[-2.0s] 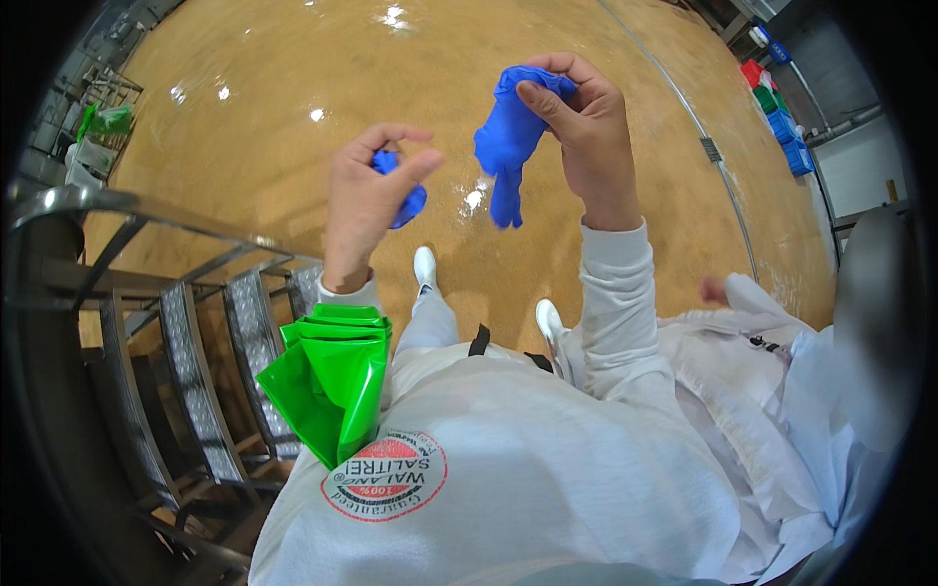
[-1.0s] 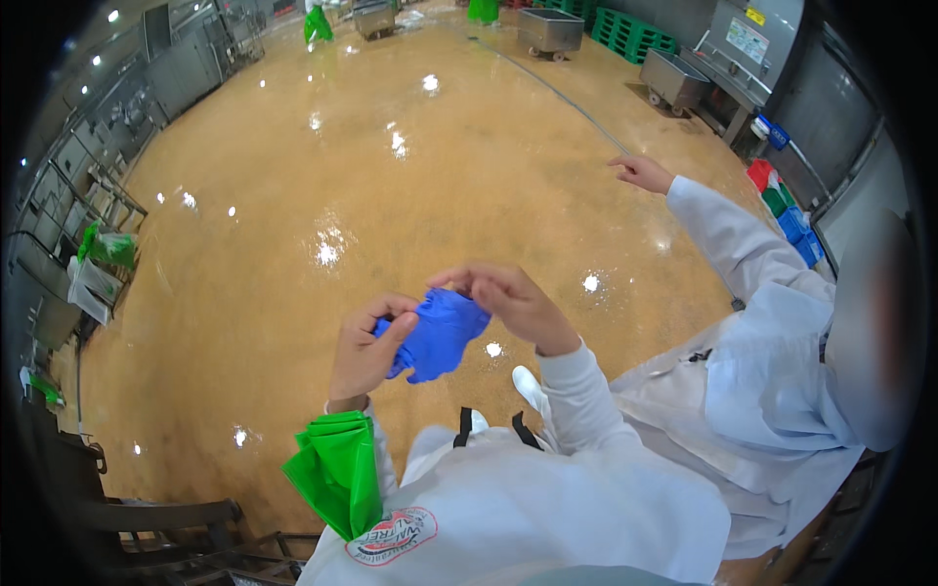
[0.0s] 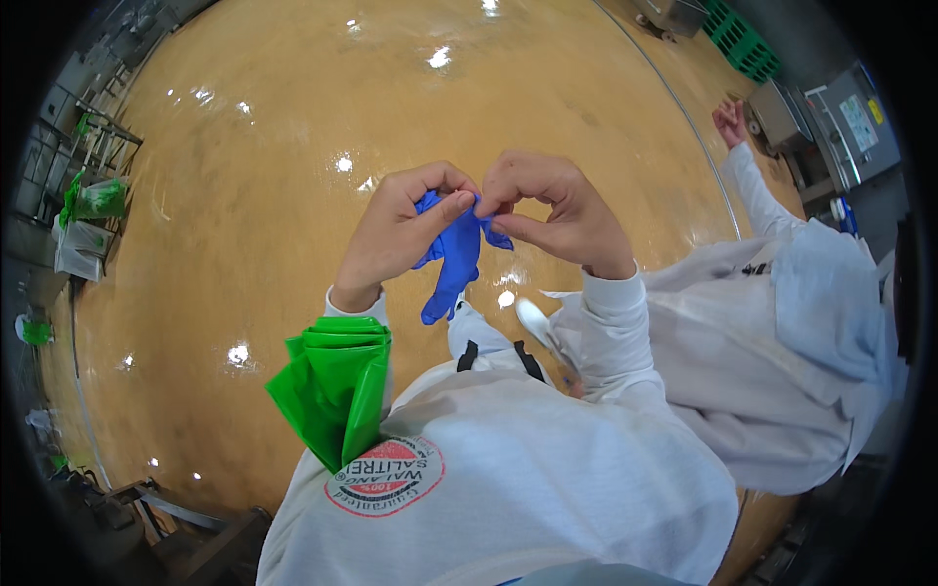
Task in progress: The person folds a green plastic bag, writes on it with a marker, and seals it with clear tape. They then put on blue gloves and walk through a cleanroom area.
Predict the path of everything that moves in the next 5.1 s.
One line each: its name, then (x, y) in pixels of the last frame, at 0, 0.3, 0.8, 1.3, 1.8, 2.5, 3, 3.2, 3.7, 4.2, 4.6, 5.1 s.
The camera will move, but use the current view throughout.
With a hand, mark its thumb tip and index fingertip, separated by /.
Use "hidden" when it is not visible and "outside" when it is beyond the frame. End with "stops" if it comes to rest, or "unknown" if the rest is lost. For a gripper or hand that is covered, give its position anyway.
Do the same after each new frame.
blue nitrile glove: (459, 252) (464, 163) (411, 63) (382, 50) (338, 48) (321, 34) (282, 13) (287, 10) outside outside outside outside
blue nitrile glove: (427, 208) (404, 179) (343, 103) (324, 81) (296, 84) (291, 60) (277, 17) (281, 15) (286, 4) outside outside outside
folded green plastic bag: (337, 387) (297, 315) (270, 213) (255, 157) (249, 131) (242, 95) (225, 42) (233, 41) (242, 28) (234, 14) (240, 8) outside
left hand: (470, 196)/(471, 201) (439, 161)/(437, 165) (369, 79)/(366, 82) (340, 63)/(337, 68) (307, 70)/(305, 73) (304, 49)/(304, 51) (290, 13)/(297, 13) (293, 10)/(297, 14) outside/(299, 1) outside outside outside
right hand: (499, 214)/(486, 207) (485, 112)/(485, 109) (466, 27)/(461, 19) (430, 17)/(425, 16) (360, 18)/(368, 21) (336, 8)/(339, 5) (283, 1)/outside outside outside outside outside outside

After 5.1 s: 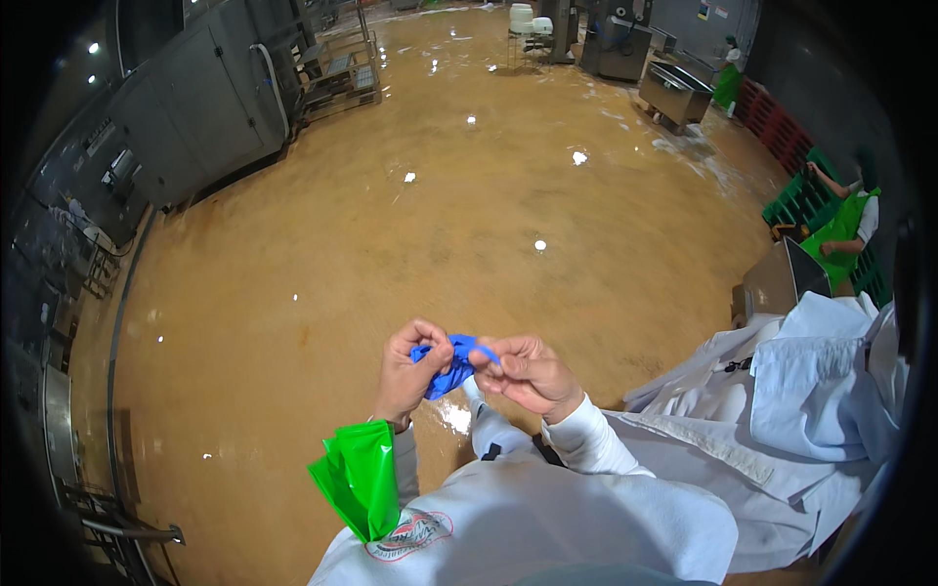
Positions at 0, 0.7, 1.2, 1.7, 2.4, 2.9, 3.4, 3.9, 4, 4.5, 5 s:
blue nitrile glove: (457, 360) (405, 241) (412, 193) (400, 158) (419, 94) (416, 72) (412, 49) (416, 39) (415, 36) (401, 27) (414, 10)
blue nitrile glove: (421, 355) (382, 235) (400, 194) (385, 151) (406, 92) (408, 71) (400, 48) (408, 37) (407, 33) (392, 27) (380, 21)
folded green plastic bag: (359, 478) (314, 326) (312, 258) (314, 206) (343, 123) (347, 95) (353, 72) (356, 57) (357, 54) (367, 51) (360, 41)
left hand: (452, 347)/(446, 349) (410, 224)/(407, 227) (422, 188)/(418, 193) (400, 146)/(400, 147) (419, 85)/(421, 88) (417, 64)/(422, 68) (410, 41)/(414, 46) (416, 30)/(419, 36) (416, 27)/(418, 33) (390, 22)/(394, 25) (384, 19)/(383, 25)
right hand: (510, 360)/(478, 355) (423, 222)/(410, 209) (422, 191)/(423, 179) (412, 145)/(410, 138) (421, 87)/(423, 82) (423, 58)/(423, 59) (424, 27)/(420, 30) (431, 19)/(430, 24) (433, 13)/(432, 18) (407, 20)/(408, 18) (421, 0)/(420, 3)

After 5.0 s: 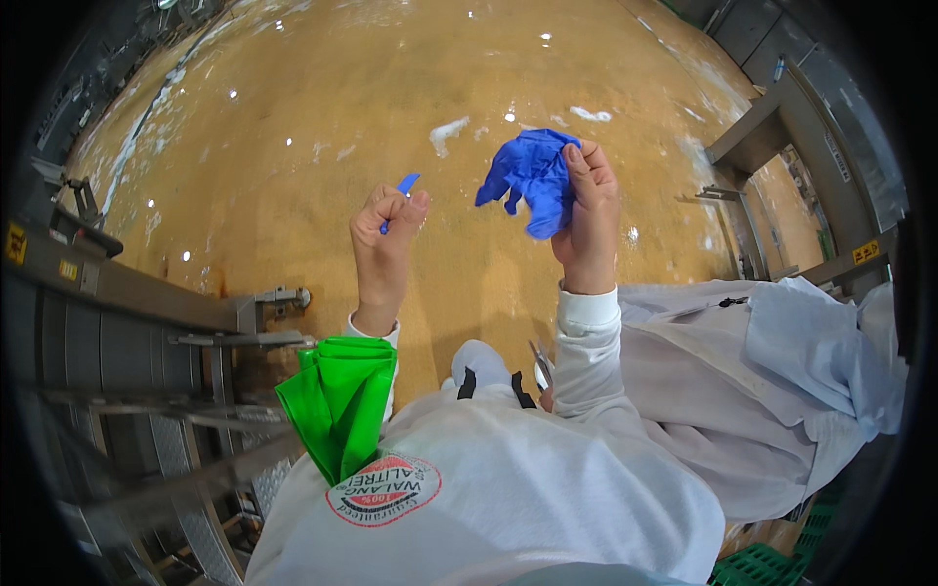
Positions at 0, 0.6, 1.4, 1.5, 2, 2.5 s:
blue nitrile glove: (533, 176) (411, 102) (348, 150) (352, 165) (341, 168) (300, 156)
blue nitrile glove: (399, 198) (357, 131) (309, 153) (310, 174) (318, 176) (272, 172)
folded green plastic bag: (342, 403) (332, 315) (303, 260) (316, 265) (323, 260) (281, 243)
left hand: (415, 194)/(409, 220) (385, 100)/(397, 105) (323, 130)/(338, 137) (323, 154)/(335, 162) (334, 171)/(326, 160) (286, 161)/(284, 164)
right hand: (572, 145)/(561, 146) (484, 54)/(461, 54) (352, 134)/(356, 112) (370, 145)/(372, 133) (340, 165)/(336, 153) (309, 141)/(306, 135)

